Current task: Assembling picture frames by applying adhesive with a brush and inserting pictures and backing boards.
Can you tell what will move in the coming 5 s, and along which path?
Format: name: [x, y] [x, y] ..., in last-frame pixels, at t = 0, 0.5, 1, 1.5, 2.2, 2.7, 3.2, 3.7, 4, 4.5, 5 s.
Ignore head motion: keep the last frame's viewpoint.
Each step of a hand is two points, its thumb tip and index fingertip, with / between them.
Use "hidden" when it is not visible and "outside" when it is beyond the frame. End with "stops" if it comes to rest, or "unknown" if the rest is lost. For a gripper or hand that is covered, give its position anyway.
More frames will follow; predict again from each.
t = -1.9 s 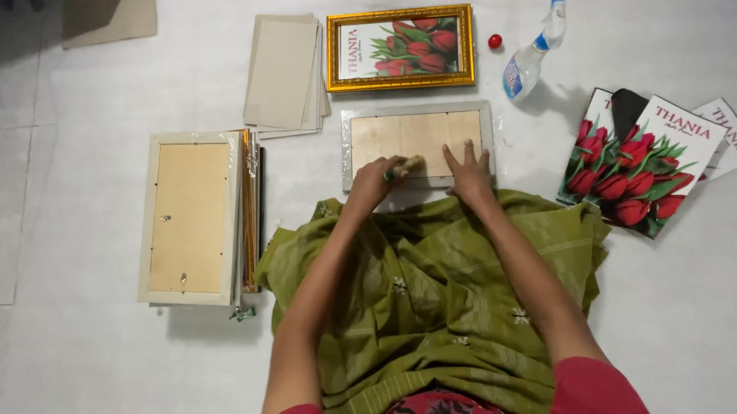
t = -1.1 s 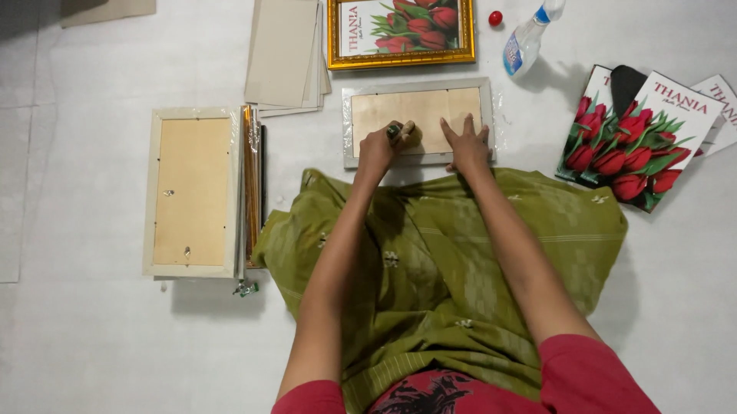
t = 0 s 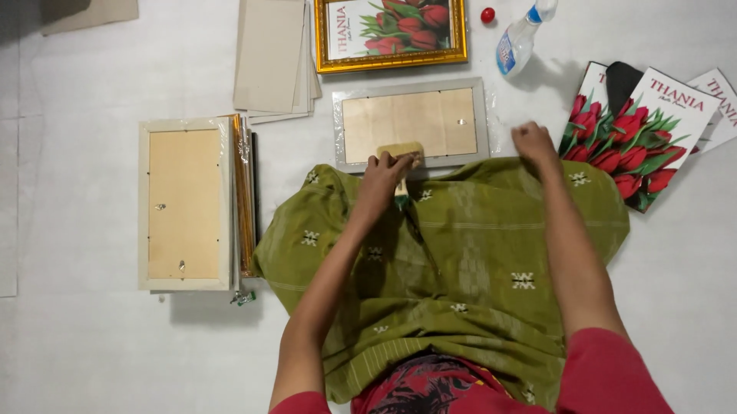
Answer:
paintbrush with green-tipped handle: [401, 168] [380, 152] [366, 146] [415, 167] [365, 117] [397, 100] [505, 103] [456, 158] [457, 160] [402, 162] [372, 172]
left hand: [400, 176]/[413, 158] [381, 141]/[399, 145] [364, 164]/[369, 158] [414, 184]/[416, 156] [368, 125]/[367, 109] [405, 97]/[403, 107] [504, 121]/[504, 108] [468, 155]/[462, 173] [467, 159]/[452, 176] [406, 164]/[400, 164] [377, 171]/[370, 168]
right hand: [508, 133]/[519, 133] [503, 142]/[521, 145] [503, 142]/[520, 145] [504, 145]/[521, 149] [507, 150]/[523, 153] [507, 149]/[523, 153] [508, 155]/[526, 156] [506, 157]/[522, 161] stops

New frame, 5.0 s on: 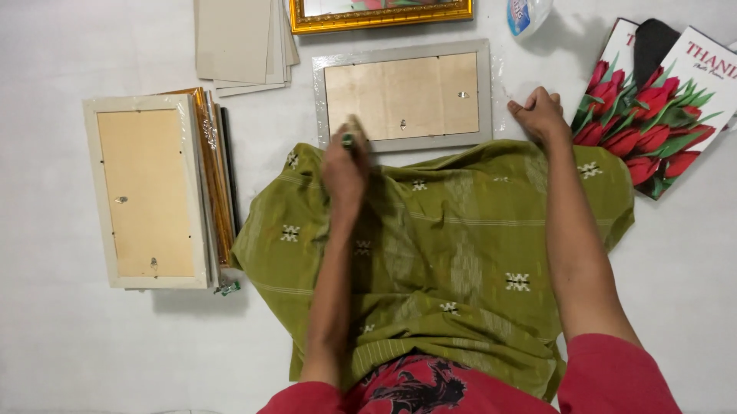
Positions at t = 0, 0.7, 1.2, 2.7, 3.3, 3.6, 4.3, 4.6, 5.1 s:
paintbrush with green-tipped handle: [351, 135] [310, 132] [458, 100] [361, 56] [328, 59] [338, 65] [306, 88] [370, 114] [352, 110]
left hand: [357, 134]/[349, 128] [315, 129]/[307, 121] [475, 105]/[466, 102] [358, 61]/[359, 40] [334, 53]/[330, 53] [331, 65]/[330, 47] [316, 85]/[313, 88] [377, 120]/[371, 100] [363, 113]/[349, 106]

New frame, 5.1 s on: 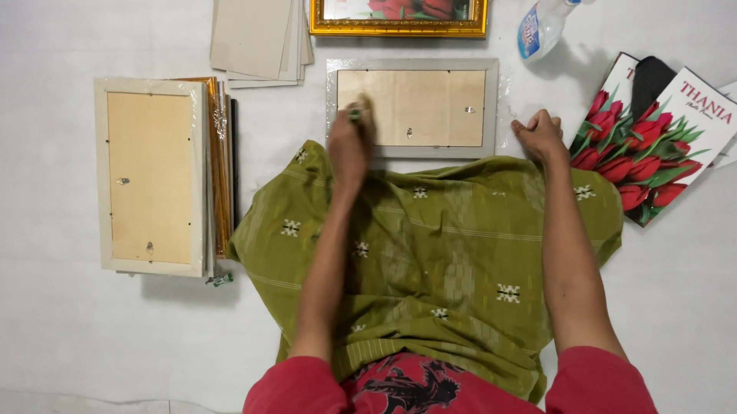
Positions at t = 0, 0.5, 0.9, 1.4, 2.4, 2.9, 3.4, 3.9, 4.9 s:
paintbrush with green-tipped handle: [360, 113] [423, 121] [470, 118] [335, 137] [460, 77] [456, 59] [424, 51] [387, 74] [355, 79]
left hand: [372, 116]/[358, 109] [431, 131]/[428, 108] [483, 137]/[475, 134] [341, 139]/[331, 129] [457, 89]/[456, 65] [461, 51]/[460, 57] [430, 58]/[423, 49] [394, 79]/[386, 70] [358, 85]/[349, 72]

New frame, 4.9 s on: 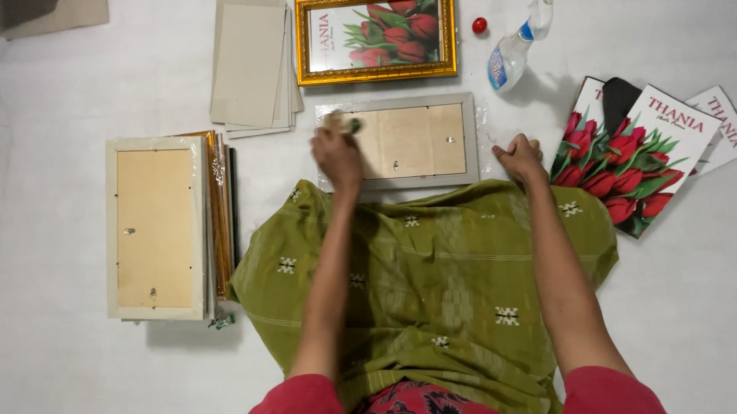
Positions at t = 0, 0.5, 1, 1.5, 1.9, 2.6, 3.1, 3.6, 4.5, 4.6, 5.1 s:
paintbrush with green-tipped handle: [341, 124] [446, 119] [378, 146] [396, 146] [314, 127] [320, 159] [371, 182] [392, 179] [446, 189] [448, 193] [491, 166]
left hand: [344, 129]/[336, 119] [460, 127]/[452, 123] [380, 153]/[372, 126] [403, 148]/[401, 145] [321, 126]/[318, 123] [317, 171]/[310, 151] [372, 194]/[367, 169] [403, 187]/[392, 177] [438, 197]/[444, 187] [440, 206]/[449, 193] [283, 153]/[290, 172]
right hand: [495, 148]/[512, 152] [500, 148]/[517, 151] [497, 147]/[514, 150] [500, 148]/[517, 151] [498, 148]/[516, 151] [502, 152]/[521, 157] [501, 154]/[519, 156] [504, 149]/[521, 152] [447, 177]/[444, 178] [433, 217]/[439, 199] [464, 171]/[474, 158]

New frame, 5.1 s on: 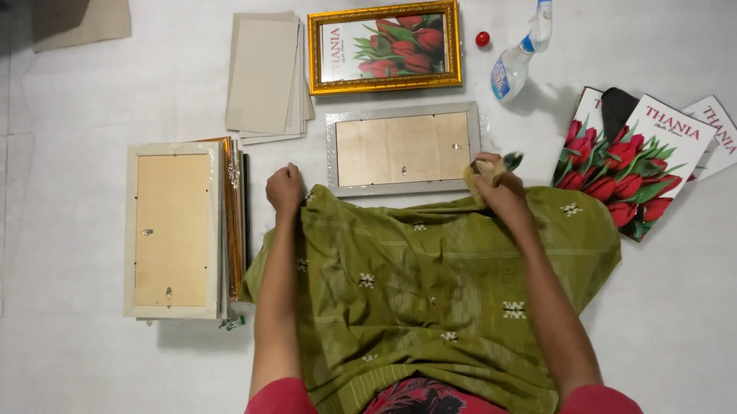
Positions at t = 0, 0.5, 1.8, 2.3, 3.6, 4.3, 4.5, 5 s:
paintbrush with green-tipped handle: [491, 173] [473, 162] [455, 159] [398, 183] [420, 150] [455, 131] [423, 127] [335, 126]
left hand: [290, 166]/[296, 184] [293, 169]/[290, 173] [299, 177]/[281, 164] [298, 174]/[279, 161] [298, 175]/[280, 163] [297, 176]/[278, 163] [298, 177]/[279, 164] [300, 182]/[279, 167]
right hand: [465, 177]/[474, 167] [463, 165]/[459, 147] [453, 164]/[446, 151] [386, 197]/[375, 186] [420, 160]/[411, 147] [452, 130]/[450, 120] [416, 133]/[422, 133] [339, 133]/[328, 122]

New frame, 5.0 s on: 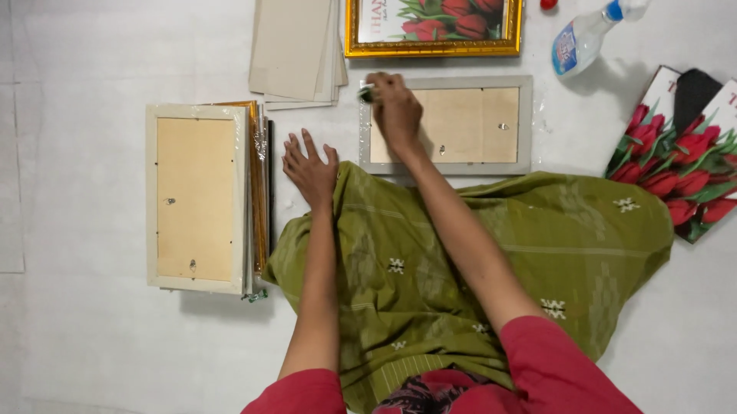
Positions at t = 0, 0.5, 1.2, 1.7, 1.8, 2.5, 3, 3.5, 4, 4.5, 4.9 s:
paintbrush with green-tipped handle: [374, 94] [498, 108] [611, 156] [604, 161] stops
beige plastic-wrapped picture frame: [446, 125] [446, 125] [446, 125] [446, 125] [446, 125] [444, 125] [445, 122] [445, 117] [455, 151] [452, 202] [443, 219]
left hand: [326, 149]/[303, 132] [328, 148]/[306, 132] [329, 148]/[309, 133] [328, 147]/[308, 133] [328, 148]/[308, 133] [328, 147]/[308, 132] [328, 148]/[309, 132] [329, 148]/[309, 133] [325, 143]/[310, 135] [345, 187]/[352, 188] [351, 221]/[355, 212]
right hand: [374, 97]/[363, 83] [481, 96]/[490, 103] [555, 138]/[571, 133] [505, 130]/[540, 133] [506, 128]/[541, 133] [504, 124]/[533, 133] [507, 112]/[526, 106] [519, 100]/[538, 87] [535, 158]/[551, 126] [534, 225]/[553, 190] [543, 221]/[540, 216]

